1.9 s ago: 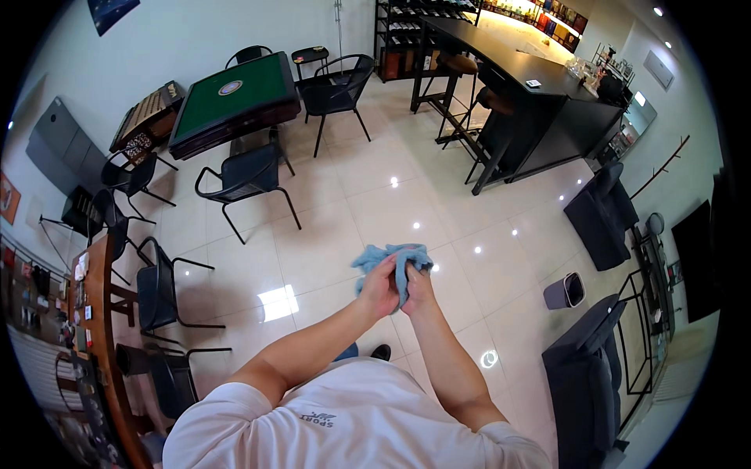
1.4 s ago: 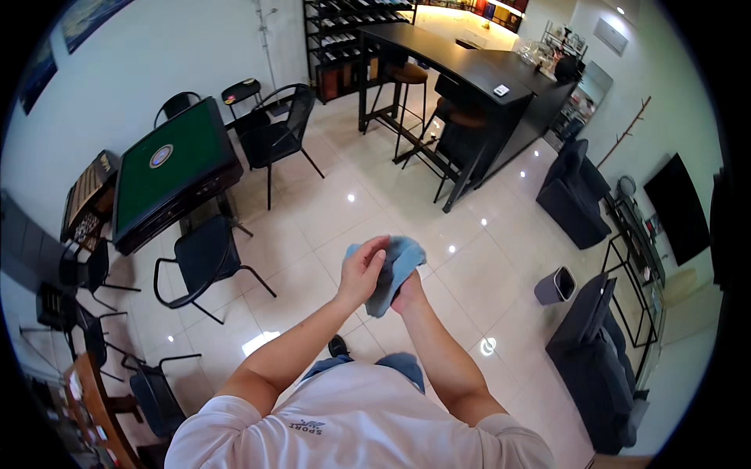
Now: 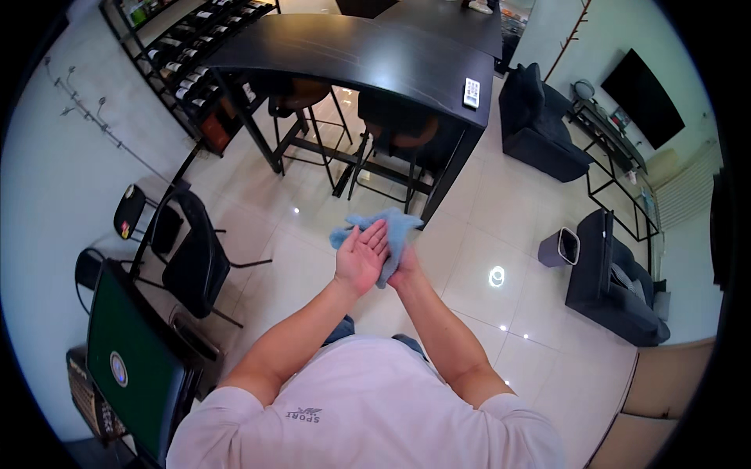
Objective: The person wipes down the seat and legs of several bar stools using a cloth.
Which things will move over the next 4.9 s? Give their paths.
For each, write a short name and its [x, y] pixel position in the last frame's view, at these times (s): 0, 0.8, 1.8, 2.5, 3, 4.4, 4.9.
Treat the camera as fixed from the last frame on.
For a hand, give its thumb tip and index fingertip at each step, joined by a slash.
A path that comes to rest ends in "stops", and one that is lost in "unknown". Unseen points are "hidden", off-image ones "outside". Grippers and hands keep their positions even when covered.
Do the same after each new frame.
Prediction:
blue cleaning cloth: [390, 234] [402, 174] [414, 160] [407, 161] [398, 184] [355, 255] [363, 281]
bar stool with round brown seat: [397, 132] [397, 132] [393, 140] [390, 141] [386, 140] [347, 171] [359, 203]
left hand: [359, 225]/[383, 218] [381, 151]/[386, 153] [364, 100]/[371, 119] [359, 110]/[369, 121] [347, 145]/[349, 148] [283, 206]/[284, 207] [303, 230]/[305, 233]
right hand: [397, 222]/[378, 222] [416, 156]/[392, 156] [440, 131]/[426, 130] [425, 140]/[414, 135] [415, 170]/[402, 166] [380, 238]/[364, 232] [391, 265]/[374, 258]

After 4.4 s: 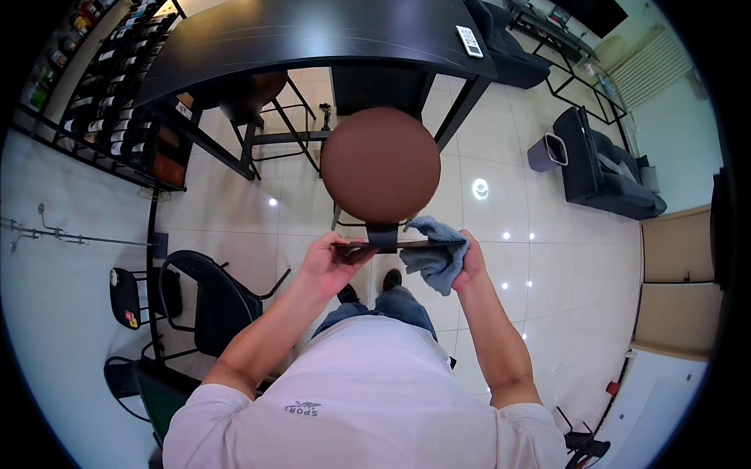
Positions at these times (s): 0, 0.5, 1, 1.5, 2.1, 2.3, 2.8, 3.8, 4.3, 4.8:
blue cleaning cloth: [437, 254] [440, 271] [442, 279] [480, 252] [402, 248] [402, 246] [287, 244] [195, 241] [182, 282] [186, 282]
bar stool with round brown seat: [380, 168] [395, 193] [401, 205] stops
black armchair with metal frame: [218, 305] [218, 305] [218, 305] [218, 305] [218, 305] [218, 305] [218, 305] [210, 314] [192, 338] [179, 339]
left hand: [343, 239]/[347, 239] [364, 250]/[369, 252] [372, 258]/[378, 259] [371, 241]/[366, 234] [376, 261]/[367, 245] [343, 269]/[333, 259] [249, 247]/[253, 242] [263, 311]/[275, 313] [254, 351]/[258, 353] [227, 346]/[234, 360]
right hand: [453, 228]/[438, 229] [458, 245]/[442, 245] [457, 255]/[443, 255] [486, 234]/[475, 234] [409, 263]/[408, 254] [405, 262]/[408, 252] [281, 235]/[284, 233] [200, 259]/[198, 257] [187, 297]/[186, 295] [182, 293]/[185, 287]

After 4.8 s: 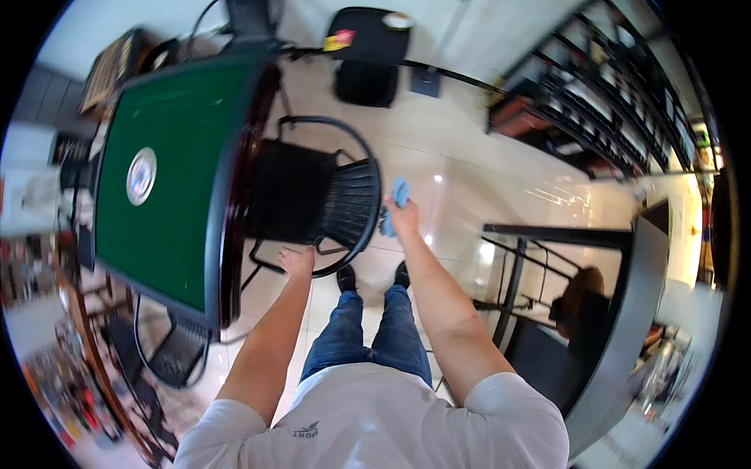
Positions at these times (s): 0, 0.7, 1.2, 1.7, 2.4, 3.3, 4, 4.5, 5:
blue cleaning cloth: [397, 204] [520, 334] [549, 331] [555, 320] [520, 374] [453, 425] [463, 443] [470, 451] [472, 425]
bar stool with round brown seat: [582, 305] [582, 305] [558, 299] [553, 291] [565, 300] stops
left hand: [308, 246]/[288, 246] [533, 299]/[526, 300] [595, 273]/[574, 282] [597, 274]/[576, 282] [539, 367]/[524, 363] [473, 429]/[470, 422] [458, 438]/[450, 440] [467, 447]/[460, 448] [468, 427]/[468, 427]
right hand: [382, 197]/[389, 196] [544, 341]/[538, 324] [571, 356]/[570, 334] [577, 346]/[578, 328] [524, 390]/[531, 378] [441, 440]/[442, 435] [454, 453]/[453, 455] [467, 456]/[464, 460] outside

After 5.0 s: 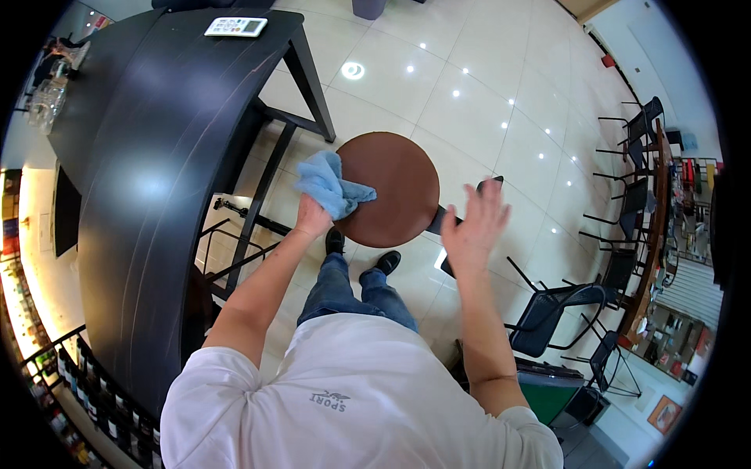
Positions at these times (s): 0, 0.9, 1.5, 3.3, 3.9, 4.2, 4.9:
blue cleaning cloth: [330, 184] [403, 158] [412, 198] [354, 215] [348, 196] [360, 182] [411, 203]
left hand: [339, 193]/[335, 174] [426, 171]/[421, 154] [429, 225]/[441, 207] [367, 228]/[337, 213] [393, 169]/[379, 140] [399, 192]/[378, 157] [424, 231]/[431, 217]
right hand: [452, 205]/[468, 184] [481, 224]/[505, 187] [484, 224]/[507, 188] [474, 212]/[494, 176] [472, 215]/[493, 176] [474, 217]/[497, 179] [471, 212]/[493, 175]

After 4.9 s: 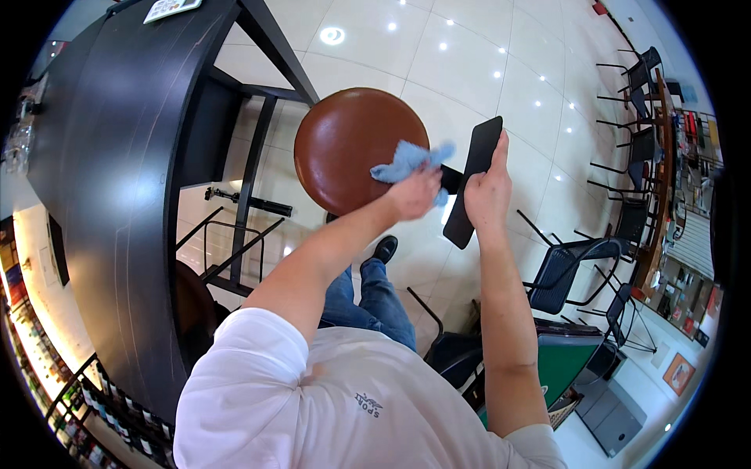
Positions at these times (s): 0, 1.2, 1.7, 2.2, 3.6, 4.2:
blue cleaning cloth: [412, 165] [312, 94] [359, 219] [406, 211] [421, 231] [399, 202]
left hand: [431, 195]/[437, 178] [312, 97]/[303, 83] [365, 237]/[371, 219] [418, 193]/[420, 189] [401, 208]/[400, 210] [384, 183]/[400, 149]
right hand: [484, 172]/[506, 127] [485, 167]/[505, 122] [489, 167]/[510, 123] [486, 171]/[508, 127] [476, 156]/[502, 117] [425, 189]/[415, 196]

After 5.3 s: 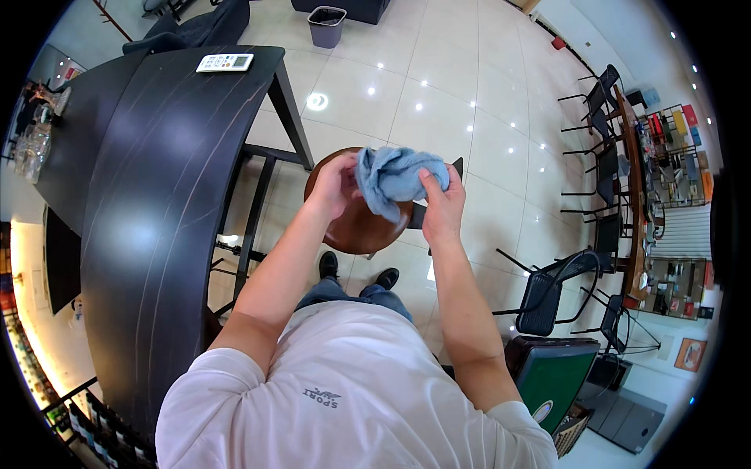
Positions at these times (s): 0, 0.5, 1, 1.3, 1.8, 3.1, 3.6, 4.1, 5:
blue cleaning cloth: [397, 178] [406, 184] [393, 194] [391, 206] [441, 197] [419, 231] [415, 229] [418, 231] [415, 226]
left hand: [352, 153]/[366, 152] [368, 164]/[369, 161] [394, 185]/[406, 186] [410, 181]/[422, 186] [465, 170]/[460, 171] [425, 219]/[421, 214] [422, 233]/[421, 229] [435, 230]/[435, 221] [432, 228]/[430, 213]
right hand: [425, 165]/[428, 161] [429, 148]/[427, 154] [365, 214]/[376, 192] [395, 213]/[410, 194] [466, 222]/[445, 217] [458, 228]/[442, 218] [456, 235]/[440, 228] stops

